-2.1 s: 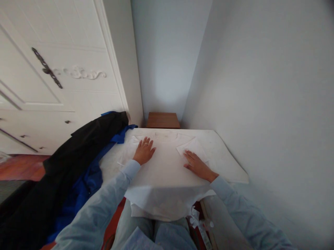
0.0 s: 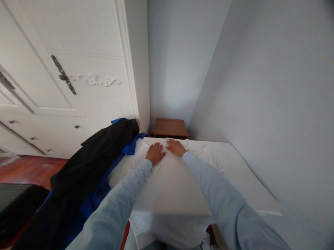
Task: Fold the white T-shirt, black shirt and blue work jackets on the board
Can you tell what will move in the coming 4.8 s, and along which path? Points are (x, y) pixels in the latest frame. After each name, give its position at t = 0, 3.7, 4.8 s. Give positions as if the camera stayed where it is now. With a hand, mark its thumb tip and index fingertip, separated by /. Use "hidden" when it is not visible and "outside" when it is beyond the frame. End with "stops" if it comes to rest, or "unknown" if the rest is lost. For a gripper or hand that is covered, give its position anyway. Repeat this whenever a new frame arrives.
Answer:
white T-shirt: (171, 187) (181, 202) (184, 208)
left hand: (165, 152)/(162, 145) outside outside
right hand: (166, 147)/(166, 143) outside outside

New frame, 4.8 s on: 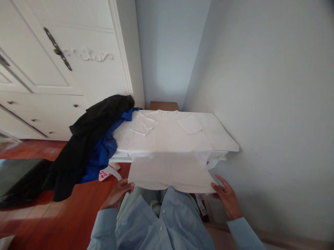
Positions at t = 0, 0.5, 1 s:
white T-shirt: (170, 148) (168, 141) (171, 150)
left hand: (134, 184)/(132, 187) (123, 157)/(124, 160) unknown
right hand: (212, 182)/(212, 176) (234, 163)/(228, 154) (247, 161)/(241, 159)

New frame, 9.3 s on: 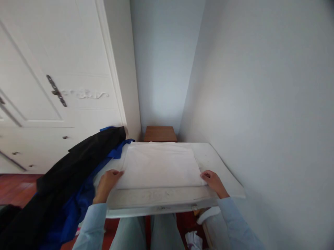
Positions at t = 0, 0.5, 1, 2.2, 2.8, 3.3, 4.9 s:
white T-shirt: (161, 164) (160, 168) (159, 170) stops
right hand: (201, 175)/(202, 177) (206, 181)/(208, 185) (200, 170)/(201, 170) (197, 164)/(198, 164) (195, 163)/(196, 160) (198, 166)/(200, 163) (199, 169)/(200, 167)

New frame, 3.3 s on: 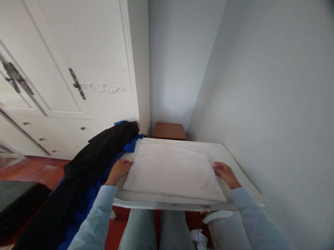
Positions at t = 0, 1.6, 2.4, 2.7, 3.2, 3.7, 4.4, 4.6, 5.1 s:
right hand: (212, 166)/(213, 163) (213, 170)/(214, 168) (191, 151)/(193, 147) (195, 153)/(196, 148) (196, 153)/(197, 148) (183, 150)/(185, 144) (192, 149)/(195, 145) (187, 151)/(190, 145) (186, 183)/(184, 171)

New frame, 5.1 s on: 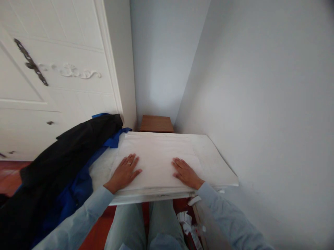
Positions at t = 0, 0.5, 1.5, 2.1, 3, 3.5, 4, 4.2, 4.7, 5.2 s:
white T-shirt: (157, 160) (156, 161) (156, 163) (158, 162) (157, 162) (184, 161) (201, 166) (203, 168) (205, 167) (196, 165)
left hand: (140, 171)/(139, 159) (134, 175)/(132, 162) (111, 174)/(112, 171) (113, 178)/(112, 176) (116, 180)/(114, 185) (144, 151)/(145, 150) (166, 134)/(166, 134) (172, 131)/(172, 131) (181, 133)/(178, 128) (193, 152)/(190, 144)
right hand: (173, 175)/(171, 163) (186, 162)/(186, 155) (145, 172)/(142, 162) (189, 150)/(191, 146) unknown

